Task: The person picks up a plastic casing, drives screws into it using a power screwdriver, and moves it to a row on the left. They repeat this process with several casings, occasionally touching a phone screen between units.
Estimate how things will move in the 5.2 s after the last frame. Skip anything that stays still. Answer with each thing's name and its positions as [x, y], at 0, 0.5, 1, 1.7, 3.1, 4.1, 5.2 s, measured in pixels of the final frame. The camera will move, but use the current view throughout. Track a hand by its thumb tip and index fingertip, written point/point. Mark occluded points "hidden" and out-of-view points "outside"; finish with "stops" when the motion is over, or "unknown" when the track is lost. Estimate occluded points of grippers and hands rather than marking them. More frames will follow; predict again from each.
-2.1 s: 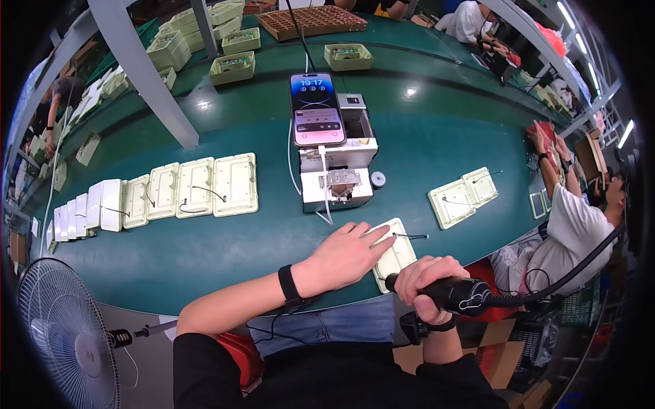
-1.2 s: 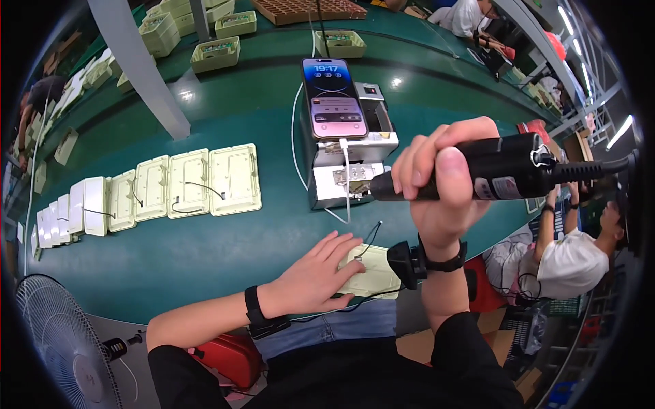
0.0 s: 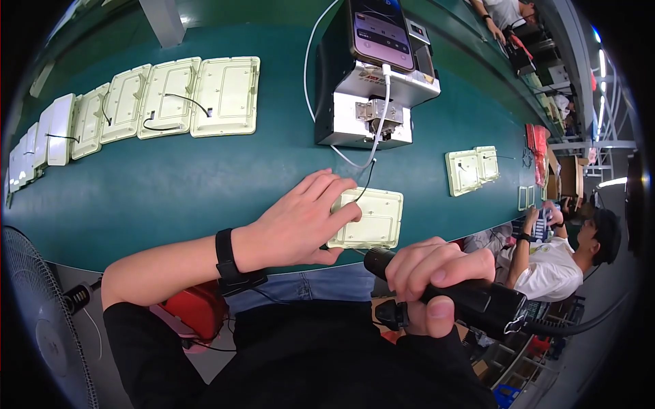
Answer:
black power screwdriver: [455, 294] [443, 301] [515, 293] [478, 246] [482, 258] [475, 261] [475, 280]
pale green plastic casing with wire: [365, 219] [365, 222] [334, 252] [213, 177] [84, 128] [84, 133] [81, 111]
left hand: [336, 248]/[351, 214] [332, 254]/[353, 219] [310, 277]/[318, 241] [189, 208]/[177, 196] [61, 159]/[56, 162] [87, 161]/[62, 151] [172, 134]/[149, 94]
right hand: [437, 315]/[448, 277] [398, 303]/[418, 281] [511, 305]/[511, 277] [483, 242]/[476, 227] [466, 263]/[464, 234] [457, 267]/[462, 240] [447, 283]/[459, 262]

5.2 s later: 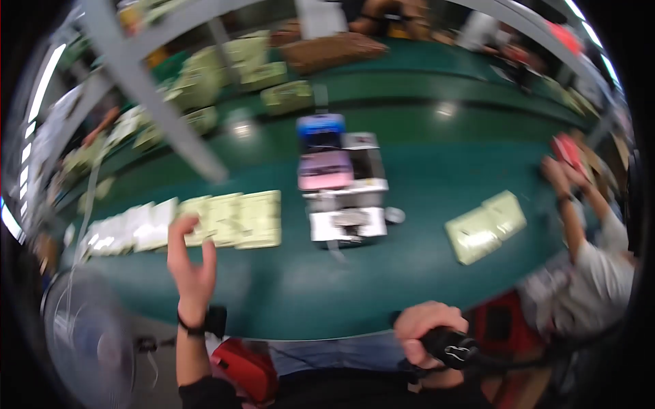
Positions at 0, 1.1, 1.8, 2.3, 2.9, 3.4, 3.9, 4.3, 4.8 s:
black power screwdriver: [440, 340] [371, 232] [368, 277] [371, 271] [375, 219] [424, 264] [425, 262] [426, 263] [403, 254]
pale green plastic casing with wire: [472, 235] [378, 299] [375, 298] [373, 297] [375, 298] [373, 298] [371, 297] [371, 297] [363, 295]
left hand: [218, 252]/[200, 229] [371, 336]/[377, 315] [372, 331]/[375, 312] [369, 331]/[372, 311] [370, 329]/[373, 313] [368, 329]/[367, 315] [368, 330]/[378, 311] [368, 331]/[381, 309] [364, 332]/[368, 310]
right hand: [406, 344]/[419, 325] [362, 221]/[376, 197] [351, 274]/[369, 257] [350, 266]/[369, 257] [357, 196]/[367, 184] [411, 248]/[419, 239] [413, 245]/[421, 245] [412, 246]/[421, 245] [389, 223]/[396, 218]

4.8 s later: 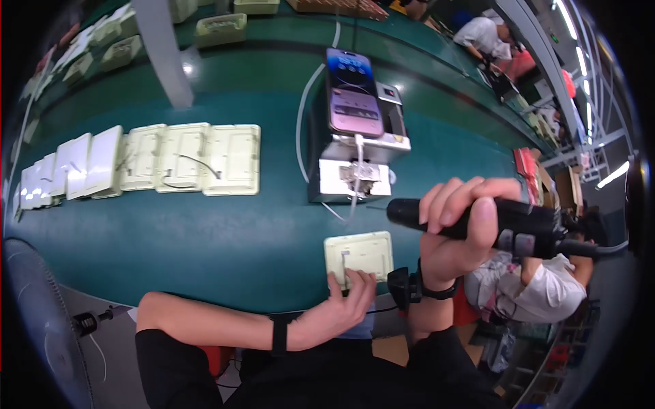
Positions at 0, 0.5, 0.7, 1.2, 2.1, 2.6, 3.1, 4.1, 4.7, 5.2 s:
black power screwdriver: [481, 222] [480, 220] [483, 253] [482, 257] [487, 186] [425, 262] [416, 256] [478, 285] [462, 279] [458, 274]
pale green plastic casing with wire: [358, 259] [357, 266] [370, 246] [394, 242] [379, 250] [338, 242] [339, 243] [369, 239] [377, 241] [353, 253]
left hand: [356, 298]/[362, 276] [365, 294]/[374, 268] [357, 294]/[368, 271] [353, 294]/[367, 272] [356, 303]/[371, 275] [357, 304]/[371, 277] [357, 308]/[370, 280] [339, 281]/[356, 264] [336, 280]/[348, 263] [338, 277]/[348, 262]
right hand: [477, 190]/[475, 187] [479, 196]/[476, 190] [490, 237]/[487, 228] [469, 241]/[471, 238] [476, 154]/[477, 149] [425, 250]/[425, 234] [398, 244]/[405, 237] [478, 276]/[481, 261] [459, 265]/[459, 262] [451, 261]/[452, 255]

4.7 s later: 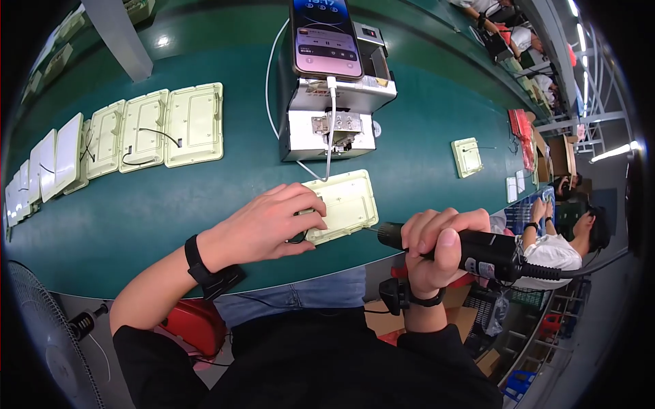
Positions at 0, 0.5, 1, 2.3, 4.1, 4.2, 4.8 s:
black power screwdriver: [455, 247] [450, 242] [463, 127] [442, 280] [526, 250] [530, 246] [461, 136]
pale green plastic casing with wire: [340, 207] [338, 203] [340, 207] [332, 216] [104, 146] stops
pale green plastic casing with wire: [467, 157] [467, 157] [467, 157] [467, 157] [354, 224] [354, 225] [328, 223]
left hand: [308, 247]/[320, 227] [311, 244]/[320, 226] [312, 243]/[309, 227] [316, 256]/[321, 226] [329, 272]/[348, 242] [329, 272]/[351, 243] [329, 266]/[340, 238]
right hand: [451, 231]/[450, 225] [442, 225]/[441, 217] [452, 79]/[454, 79] [441, 286]/[441, 264] [508, 244]/[508, 231] [512, 239]/[510, 224] [436, 107]/[439, 101]

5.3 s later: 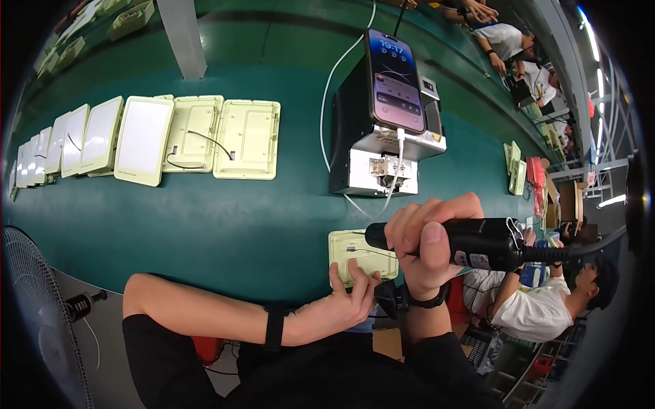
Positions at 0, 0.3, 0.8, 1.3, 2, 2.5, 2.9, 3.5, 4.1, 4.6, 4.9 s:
black power screwdriver: [450, 241] [449, 239] [503, 198] [483, 232] [475, 229] [501, 213] [494, 265] [490, 259] [484, 233] [450, 257] [448, 256]
pale green plastic casing with wire: [363, 257] [363, 255] [366, 256] [366, 255] [367, 253] [369, 252] [375, 251] [378, 251] [379, 241] stops
right hand: [430, 225]/[435, 214] [427, 221]/[433, 216] [513, 172]/[509, 166] [479, 209]/[478, 206] [475, 210]/[475, 211] [500, 185]/[496, 185] [491, 245]/[491, 242] [496, 240]/[492, 238] [483, 211]/[480, 200] [433, 237]/[437, 232] [435, 236]/[436, 234]

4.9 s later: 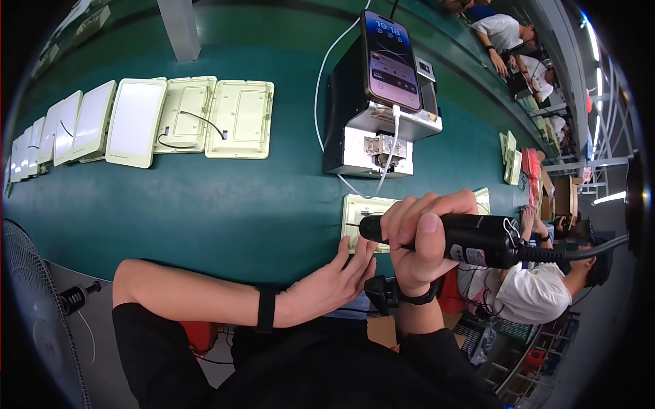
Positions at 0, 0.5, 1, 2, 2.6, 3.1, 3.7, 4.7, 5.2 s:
black power screwdriver: [445, 236] [509, 177] [495, 287] [511, 271] [491, 257] [466, 262] [501, 275] [473, 270] [471, 273]
pale green plastic casing with wire: [374, 225] [380, 218] [379, 216] [383, 216] [380, 215] [382, 213] [366, 259] [200, 102] [200, 102]
left hand: [349, 284]/[368, 257] [352, 278]/[371, 254] [345, 275]/[364, 253] [347, 277]/[368, 254] [342, 271]/[359, 246] [342, 270]/[355, 244] [328, 289]/[346, 271] [153, 141]/[138, 119] [269, 130]/[274, 73]
right hand: [431, 214]/[433, 214] [495, 137]/[495, 136] [502, 284]/[500, 271] [526, 260]/[522, 247] [501, 238]/[496, 227] [454, 245]/[457, 240] [512, 265]/[505, 260] [462, 257]/[467, 252] [457, 259]/[464, 254]

